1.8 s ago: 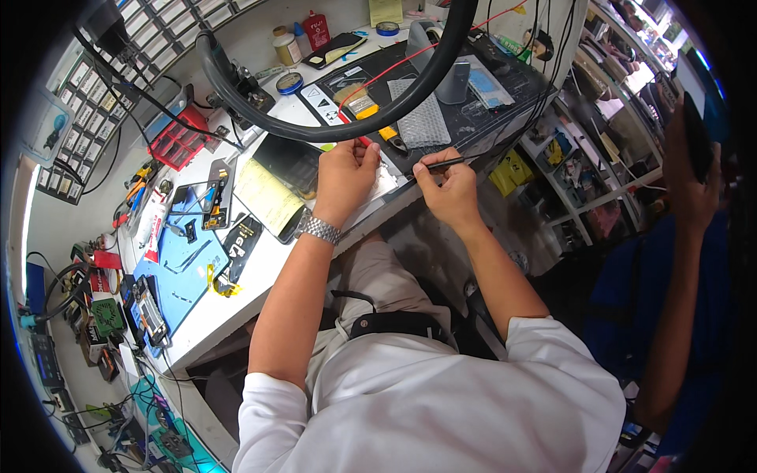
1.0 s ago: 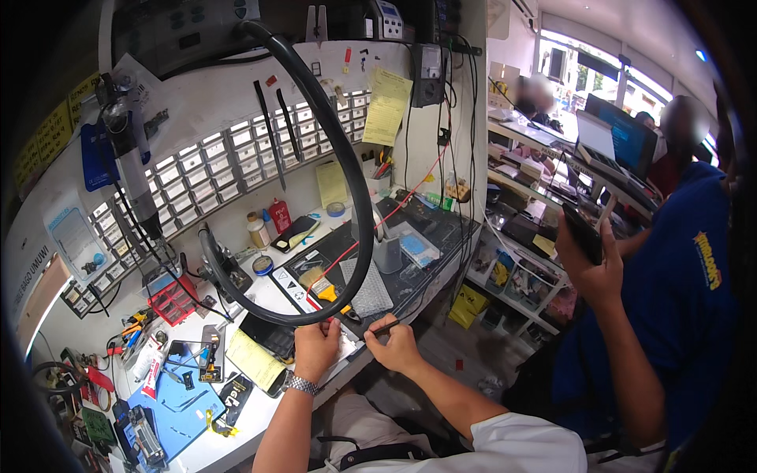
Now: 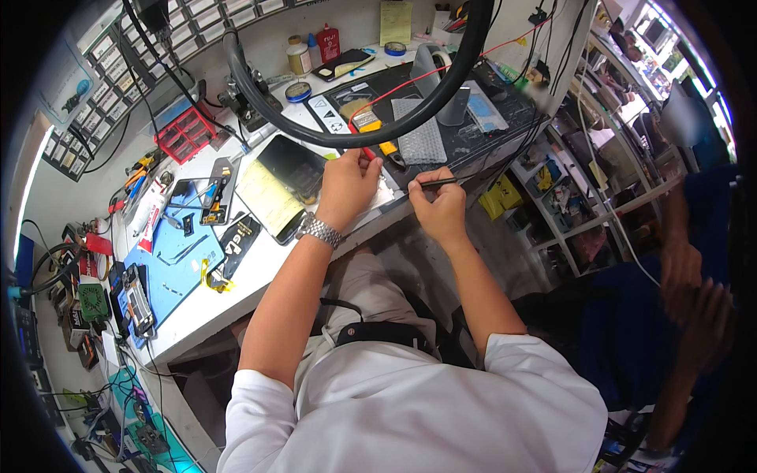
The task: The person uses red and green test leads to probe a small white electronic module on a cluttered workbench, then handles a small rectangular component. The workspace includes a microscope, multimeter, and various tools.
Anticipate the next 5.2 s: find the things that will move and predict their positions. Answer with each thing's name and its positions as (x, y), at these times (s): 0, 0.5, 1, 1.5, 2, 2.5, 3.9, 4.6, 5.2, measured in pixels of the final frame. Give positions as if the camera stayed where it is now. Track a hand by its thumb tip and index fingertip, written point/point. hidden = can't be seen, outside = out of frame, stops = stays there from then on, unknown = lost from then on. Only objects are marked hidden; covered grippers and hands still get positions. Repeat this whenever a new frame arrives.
flat silver-white phone battery: (378, 193) (378, 193) (375, 186) (377, 193) (348, 213) (315, 245) (167, 316) (185, 314) (184, 313)
left hand: (379, 162)/(369, 164) (378, 159)/(371, 162) (383, 185)/(361, 157) (383, 211)/(369, 173) (363, 227)/(338, 190) (329, 259)/(301, 222) (176, 319)/(147, 301) (189, 319)/(165, 305) (189, 317)/(166, 304)
right hand: (413, 184)/(418, 182) (416, 180)/(423, 180) (416, 179)/(423, 180) (419, 168)/(423, 167) (377, 186)/(377, 191) (339, 233)/(338, 234) (188, 261)/(191, 259) (201, 274)/(188, 270) (199, 273)/(188, 270)

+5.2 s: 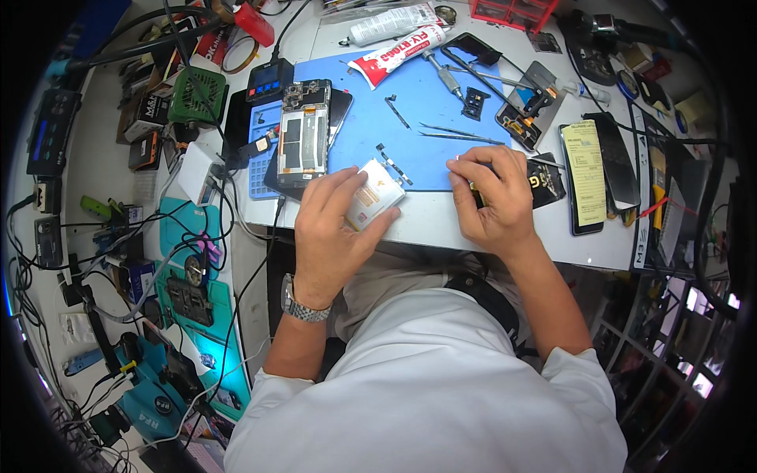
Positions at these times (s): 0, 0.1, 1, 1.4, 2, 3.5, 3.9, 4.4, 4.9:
flat silver-white phone battery: (373, 194) (372, 193) (367, 191) (379, 173) (389, 155) (426, 141) (429, 141) (448, 130) (445, 133)
left hand: (389, 212)/(364, 176) (389, 211)/(364, 175) (383, 206)/(362, 164) (411, 190)/(369, 114) (414, 190)/(372, 116) (357, 147)/(362, 105) (367, 160)/(372, 122) (370, 155)/(372, 141) (376, 161)/(369, 145)
right hand: (458, 177)/(454, 166) (459, 178)/(455, 166) (420, 204)/(402, 183) (414, 202)/(394, 165) (413, 192)/(395, 157) (448, 149)/(448, 135) (453, 147)/(452, 133) (471, 144)/(470, 129) (468, 147)/(468, 132)

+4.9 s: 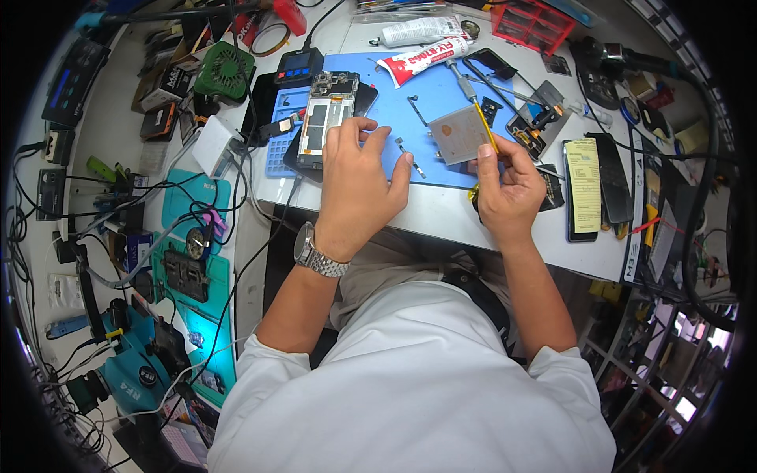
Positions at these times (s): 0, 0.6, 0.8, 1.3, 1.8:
flat silver-white phone battery: (460, 135) (472, 131) (473, 131) (474, 131) (501, 114)
thin dark circuit strip: (418, 112) (418, 112) (418, 112) (420, 117) (330, 210)
left hand: (394, 154)/(389, 138) (395, 140)/(394, 136) (397, 121)/(397, 111) (410, 99)/(401, 98) (322, 191)/(319, 184)
right hand: (480, 149)/(480, 136) (491, 148)/(494, 136) (491, 148)/(496, 136) (491, 149)/(495, 136) (524, 133)/(522, 121)

